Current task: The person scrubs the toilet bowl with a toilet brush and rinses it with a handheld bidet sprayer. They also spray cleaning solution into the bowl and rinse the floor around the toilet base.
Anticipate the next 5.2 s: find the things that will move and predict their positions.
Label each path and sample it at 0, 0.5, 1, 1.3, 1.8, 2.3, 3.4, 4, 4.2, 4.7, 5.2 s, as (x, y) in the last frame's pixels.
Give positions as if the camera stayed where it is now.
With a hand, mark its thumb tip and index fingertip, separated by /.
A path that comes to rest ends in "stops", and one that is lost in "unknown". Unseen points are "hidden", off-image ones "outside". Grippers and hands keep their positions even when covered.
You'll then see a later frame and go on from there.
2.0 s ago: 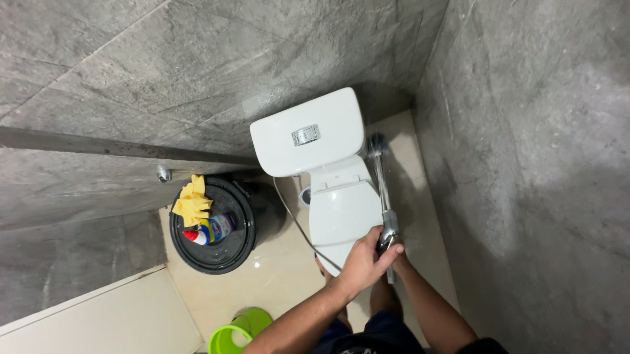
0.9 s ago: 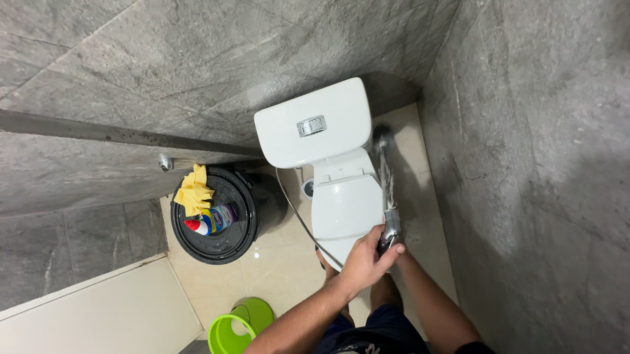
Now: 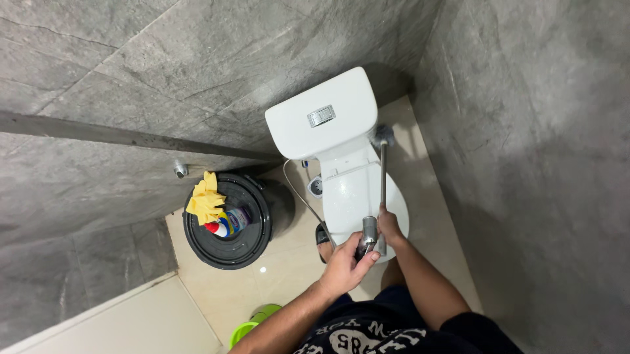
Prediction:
toilet brush with long metal handle: (383, 185) (345, 198) (346, 193) (348, 183) (326, 198) (323, 195) (312, 194) (298, 202) (329, 204) (378, 215) (381, 177)
chrome handheld bidet sprayer: (367, 237) (328, 255) (316, 266) (307, 271) (279, 265) (267, 265) (257, 262) (250, 261) (245, 259) (255, 260) (290, 266)
left hand: (376, 255)/(369, 236) (330, 275)/(328, 256) (318, 287)/(318, 270) (307, 290)/(309, 274) (276, 285)/(282, 267) (263, 283)/(272, 266) (254, 279)/(262, 264) (247, 275)/(255, 262) (244, 272)/(251, 260) (257, 273)/(259, 260) (295, 281)/(296, 269)
right hand: (381, 201)/(376, 217) (336, 219)/(328, 233) (331, 223)/(320, 233) (330, 207)/(318, 217) (310, 218)/(298, 225) (313, 203)/(300, 210) (284, 222)/(276, 227) (288, 215)/(276, 225) (310, 233)/(302, 240) (390, 234)/(398, 219) (399, 191)/(395, 174)

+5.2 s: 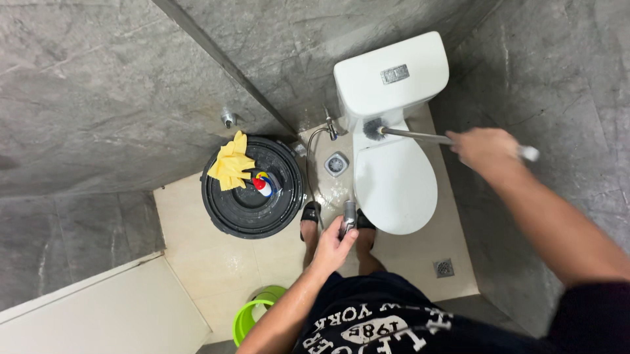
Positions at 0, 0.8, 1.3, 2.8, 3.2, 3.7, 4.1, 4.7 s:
toilet brush with long metal handle: (438, 139) (425, 131) (454, 125) (350, 157) (350, 176) (344, 152) (337, 154) (338, 165)
chrome handheld bidet sprayer: (348, 218) (359, 219) (361, 214) (303, 222) (299, 228) (295, 223) (291, 225) (287, 226)
left hand: (356, 232)/(353, 223) (367, 230)/(364, 221) (368, 227)/(365, 222) (306, 239)/(305, 231) (300, 242)/(300, 235) (296, 239)/(295, 235) (291, 242)/(293, 234) (291, 237)/(292, 230)
right hand: (458, 150)/(451, 137) (443, 133)/(446, 132) (467, 133)/(469, 123) (356, 182)/(361, 170) (353, 199)/(358, 191) (346, 190)/(351, 181) (339, 192)/(344, 182) (346, 216)/(348, 204)

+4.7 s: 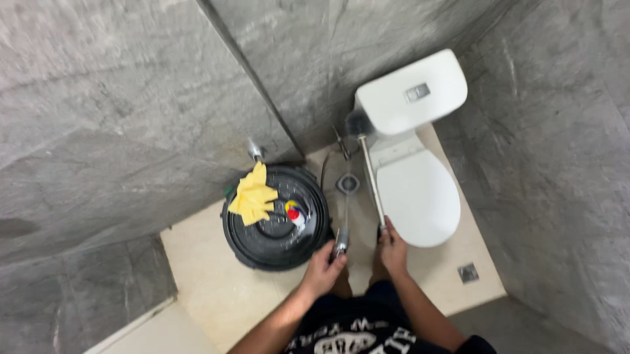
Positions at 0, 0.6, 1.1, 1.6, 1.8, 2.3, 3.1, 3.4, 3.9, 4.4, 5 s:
toilet brush with long metal handle: (372, 179) (383, 190) (385, 168) (438, 178) (429, 171) (351, 196) (358, 162) (350, 148) (353, 157) (356, 163) (360, 154)
chrome handheld bidet sprayer: (341, 244) (342, 225) (385, 212) (480, 205) (497, 221) (490, 183) (436, 174) (428, 175) (432, 178) (440, 176) (460, 192)
left hand: (348, 255)/(345, 248) (347, 243)/(351, 228) (392, 218)/(396, 213) (432, 192)/(429, 194) (446, 196)/(458, 202) (362, 211)/(362, 211) (369, 185)/(359, 176) (358, 159)/(354, 153) (358, 168)/(359, 168) (361, 181)/(360, 179) (375, 162)/(375, 162)
right hand: (387, 229)/(387, 216) (401, 229)/(401, 214) (396, 227)/(388, 211) (452, 232)/(456, 233) (471, 245)/(477, 243) (504, 198)/(482, 196) (450, 180)/(433, 197) (442, 184)/(426, 200) (444, 185)/(424, 201) (453, 182)/(432, 198) (475, 200)/(454, 214)

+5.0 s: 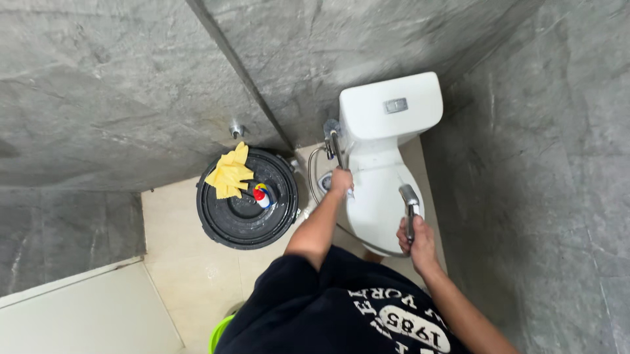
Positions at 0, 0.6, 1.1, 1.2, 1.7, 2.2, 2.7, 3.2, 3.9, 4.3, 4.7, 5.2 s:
toilet brush with long metal handle: (339, 157) (350, 176) (364, 185) (362, 171) (398, 164) (376, 185) (353, 176) (342, 161) (337, 168) (339, 159) (340, 163) (341, 169)
chrome handheld bidet sprayer: (409, 206) (430, 212) (428, 212) (432, 207) (462, 203) (451, 199) (433, 196) (417, 198) (396, 201) (367, 204) (366, 208) (379, 210)
left hand: (351, 168)/(352, 168) (360, 189)/(354, 184) (375, 201)/(368, 193) (381, 205)/(370, 193) (392, 205)/(379, 187) (380, 227)/(366, 209) (359, 193)/(362, 194) (348, 175)/(352, 177) (340, 192)/(337, 185) (344, 177)/(343, 174) (350, 172)/(352, 175) (351, 173)/(355, 178)
right hand: (419, 215)/(402, 226) (441, 219)/(425, 231) (439, 219)/(425, 231) (442, 217)/(428, 229) (474, 216)/(452, 223) (465, 211)/(442, 219) (446, 203)/(425, 214) (429, 207)/(408, 218) (399, 217)/(387, 222) (363, 218)/(369, 228) (363, 222)/(368, 229) (378, 223)/(379, 233)

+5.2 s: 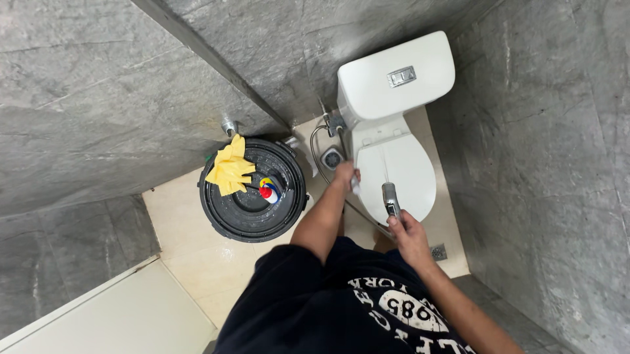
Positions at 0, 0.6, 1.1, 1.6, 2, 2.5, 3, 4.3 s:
toilet brush with long metal handle: (345, 152) (357, 154) (367, 164) (418, 175) (382, 170) (350, 144) (355, 175) (375, 155)
chrome handheld bidet sprayer: (391, 203) (415, 208) (427, 201) (434, 209) (439, 203) (438, 201) (446, 202) (431, 200)
left hand: (356, 157)/(360, 161) (367, 161)/(370, 162) (378, 181)/(377, 176) (413, 201)/(412, 194) (378, 190)/(381, 188) (362, 170)/(359, 167) (338, 208)/(340, 188) (346, 193)/(352, 173)
right hand: (391, 217)/(392, 226) (418, 224)/(418, 230) (431, 219)/(426, 223) (442, 227)/(434, 228) (448, 221)/(440, 226) (449, 218)/(441, 224) (454, 217)/(444, 223) (431, 214)/(420, 220)

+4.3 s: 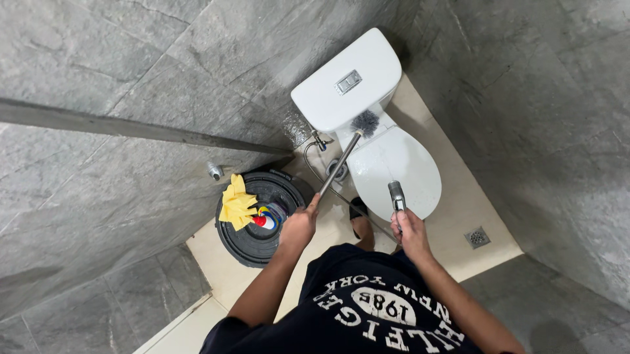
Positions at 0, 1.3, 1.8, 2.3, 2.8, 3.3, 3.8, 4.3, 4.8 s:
toilet brush with long metal handle: (337, 169) (370, 165) (325, 186) (354, 143) (322, 149) (297, 182) (343, 89) (348, 99) (329, 171)
chrome handheld bidet sprayer: (398, 200) (435, 192) (454, 190) (449, 188) (418, 197) (399, 198) (411, 205) (442, 190) (463, 159)
left hand: (318, 211)/(320, 191) (364, 205)/(359, 187) (341, 222)/(327, 208) (360, 184)/(349, 165) (329, 185)/(319, 167) (302, 217)/(289, 199) (326, 122)/(328, 100) (332, 127)/(333, 111) (344, 213)/(332, 193)
right hand: (400, 213)/(392, 222) (448, 207)/(430, 212) (468, 201)/(448, 208) (466, 202)/(444, 207) (434, 213)/(416, 218) (410, 213)/(393, 217) (420, 225)/(399, 222) (454, 207)/(430, 210) (477, 167)/(455, 179)

